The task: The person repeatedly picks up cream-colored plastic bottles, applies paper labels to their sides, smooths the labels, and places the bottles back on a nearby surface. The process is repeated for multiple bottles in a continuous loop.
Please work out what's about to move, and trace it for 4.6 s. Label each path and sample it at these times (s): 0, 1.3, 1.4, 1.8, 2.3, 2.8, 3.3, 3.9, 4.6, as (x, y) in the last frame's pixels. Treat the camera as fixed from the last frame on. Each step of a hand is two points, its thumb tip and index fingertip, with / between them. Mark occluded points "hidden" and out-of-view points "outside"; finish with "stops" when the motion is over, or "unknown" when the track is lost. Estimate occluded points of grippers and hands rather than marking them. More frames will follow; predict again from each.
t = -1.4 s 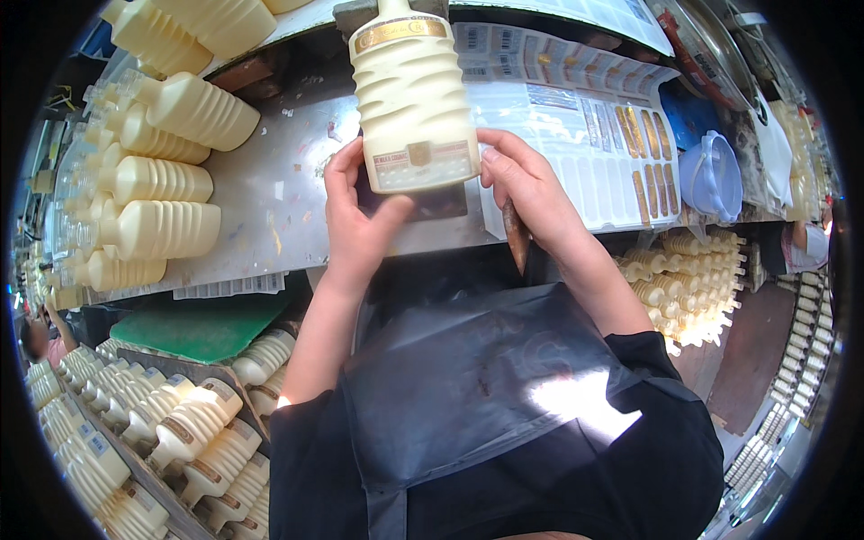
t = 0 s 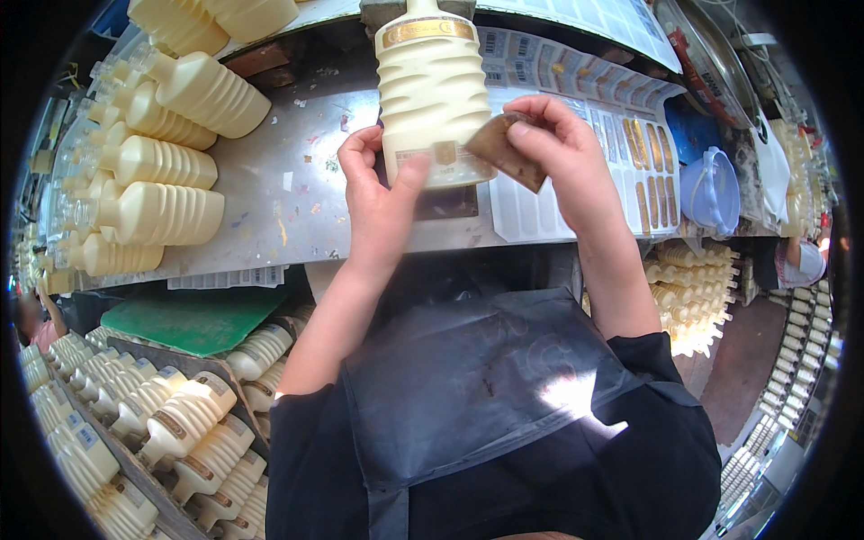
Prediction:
flat brown scraper: (506, 151) (507, 159) (507, 161) (506, 166) (504, 172) (501, 182) (489, 185) (509, 171) (497, 177)
left hand: (422, 153)/(381, 130) (454, 181)/(399, 129) (462, 179)/(405, 125) (446, 168)/(407, 125) (442, 189)/(387, 133) (420, 177)/(378, 131) (447, 185)/(405, 130) (426, 172)/(366, 121) (389, 145)/(368, 116)
right hand: (513, 123)/(500, 114) (485, 193)/(478, 184) (471, 235)/(458, 222) (465, 220)/(450, 198) (507, 146)/(520, 133) (504, 159)/(507, 142) (499, 152)/(499, 142) (522, 145)/(522, 131) (502, 154)/(506, 141)

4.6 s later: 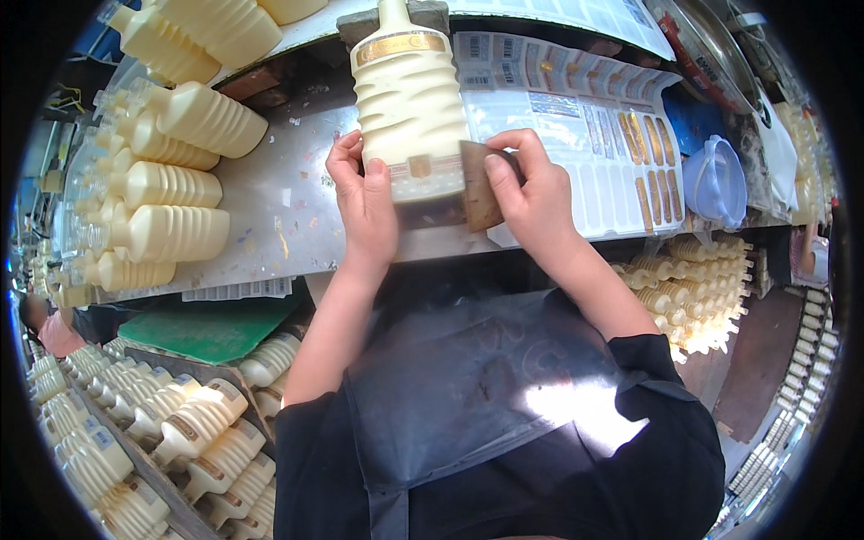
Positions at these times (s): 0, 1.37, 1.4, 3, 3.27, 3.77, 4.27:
cream ribbed bottle with gold label: (409, 111) (413, 110) (413, 110) outside outside (143, 522) hidden
flat brown scraper: (483, 184) (493, 186) (494, 186) (404, 24) (415, 22) (454, 65) (428, 82)
left hand: (375, 160)/(356, 132) (385, 153)/(354, 120) (365, 132)/(345, 109) unknown
right hand: (487, 161)/(491, 147) (505, 155)/(508, 148) (506, 156)/(508, 148) outside outside (452, 38)/(445, 38) (436, 63)/(420, 52)

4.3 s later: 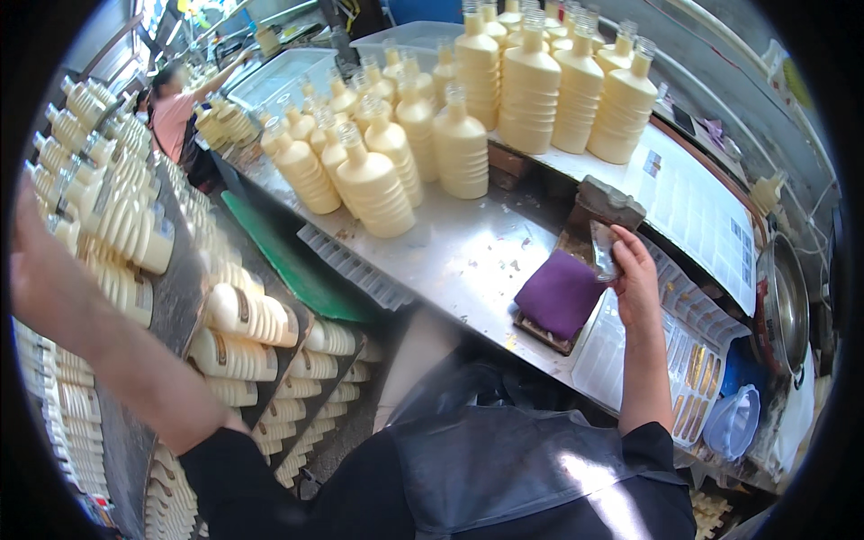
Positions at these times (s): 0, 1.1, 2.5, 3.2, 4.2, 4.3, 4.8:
cream ribbed bottle: (460, 148) (590, 256) (583, 254) (595, 254) stops
flat brown scraper: (603, 251) (592, 338) (606, 412) hidden (656, 289) (641, 270) (641, 283)
narrow silver label strip: hidden hidden (634, 349) (622, 386) (634, 219) (612, 210) (612, 225)
right hand: (617, 243)/(611, 228) (587, 288)/(616, 260) (632, 386)/(646, 364) (618, 430)/(626, 413) (651, 236)/(644, 238) (633, 215)/(631, 223) (637, 237)/(635, 239)

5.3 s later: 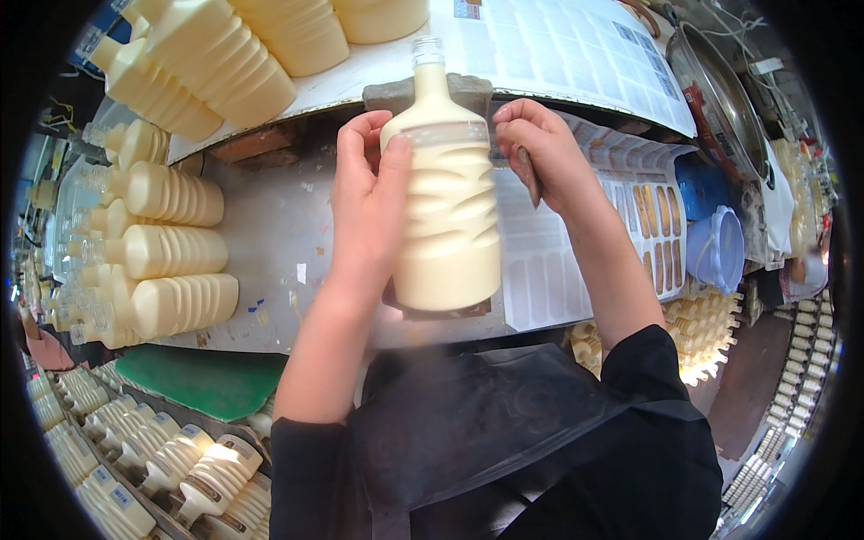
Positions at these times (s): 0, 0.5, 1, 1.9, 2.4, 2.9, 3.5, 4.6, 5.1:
flat brown scraper: (529, 175) (510, 210) (513, 208) (510, 211) (517, 206) (492, 206) (486, 206) (540, 208) (535, 208)
narrow silver label strip: (443, 135) (439, 135) (441, 136) (436, 138) (441, 138) (430, 137) (428, 137) (461, 134) (460, 136)
left hand: (406, 136)/(389, 120) (391, 131)/(393, 124) (400, 128)/(392, 123) (380, 133)/(391, 124) (441, 179)/(394, 133) (406, 134)/(394, 132) (401, 129)/(398, 136) (458, 185)/(404, 131) (454, 184)/(405, 131)
right hand: (495, 120)/(489, 126) (477, 117)/(470, 115) (475, 127)/(468, 120) (479, 125)/(466, 115) (490, 129)/(469, 118) (441, 132)/(476, 114) (438, 134)/(478, 114) (514, 124)/(501, 121) (511, 123)/(489, 138)

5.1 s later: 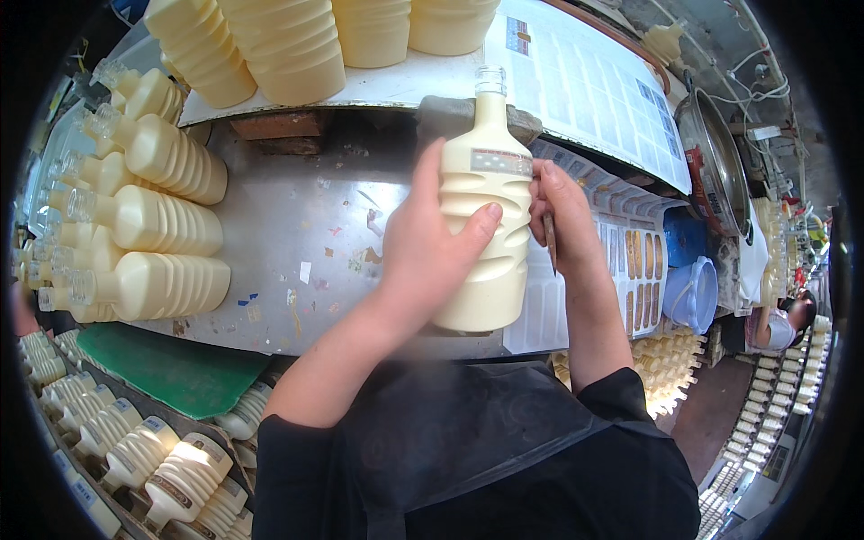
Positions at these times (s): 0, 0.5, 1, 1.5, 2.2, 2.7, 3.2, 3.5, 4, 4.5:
flat brown scraper: (549, 240) (540, 253) (530, 242) (526, 242) (530, 240) (532, 244) (548, 203) (512, 157) (523, 148) (535, 138)
narrow silver label strip: (501, 163) (486, 162) (475, 161) (471, 162) (476, 161) (469, 161) (482, 162) (481, 161) (479, 160) (470, 159)
left hand: (490, 208)/(446, 147) (465, 203)/(433, 145) (431, 133)/(442, 133) unknown
right hand: (544, 160)/(516, 169) (538, 168)/(504, 186) (520, 154)/(505, 147) (508, 156)/(501, 151) (521, 156)/(503, 148) (526, 160)/(505, 145) (558, 141)/(533, 138) (527, 167)/(537, 136) (519, 204)/(515, 177) (542, 135)/(547, 109)

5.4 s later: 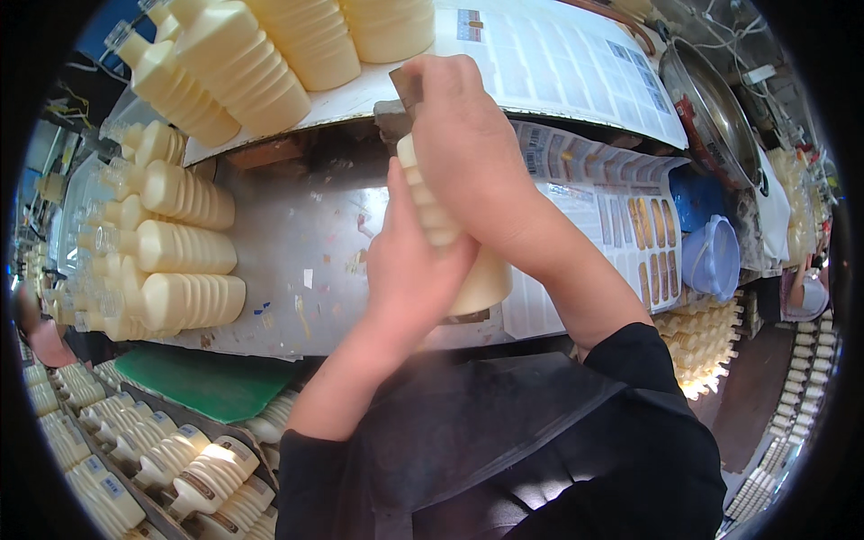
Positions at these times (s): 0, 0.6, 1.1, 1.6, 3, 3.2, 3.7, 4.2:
cream ribbed bottle: (445, 223) (458, 211) (452, 214) (449, 210) (445, 205) (446, 209) (446, 211) hidden
flat brown scraper: (406, 89) (464, 100) (457, 99) (483, 107) (593, 247) (571, 273) (513, 337) (503, 323)
barcode label: hidden hidden hidden hidden (540, 192) (444, 270) (454, 268) (453, 267)
left hand: (476, 231)/(392, 166) (475, 230)/(407, 152) (462, 226)/(403, 147) (439, 226)/(390, 149) (430, 270)/(394, 217) (421, 267)/(393, 219) (437, 265)/(402, 221) unknown
right hand: (433, 111)/(427, 74) (478, 105)/(477, 71) (474, 101)/(473, 70) (493, 114)/(502, 79) (585, 176)/(580, 174) (483, 288)/(470, 273) (484, 286)/(500, 271) (466, 267)/(504, 261)

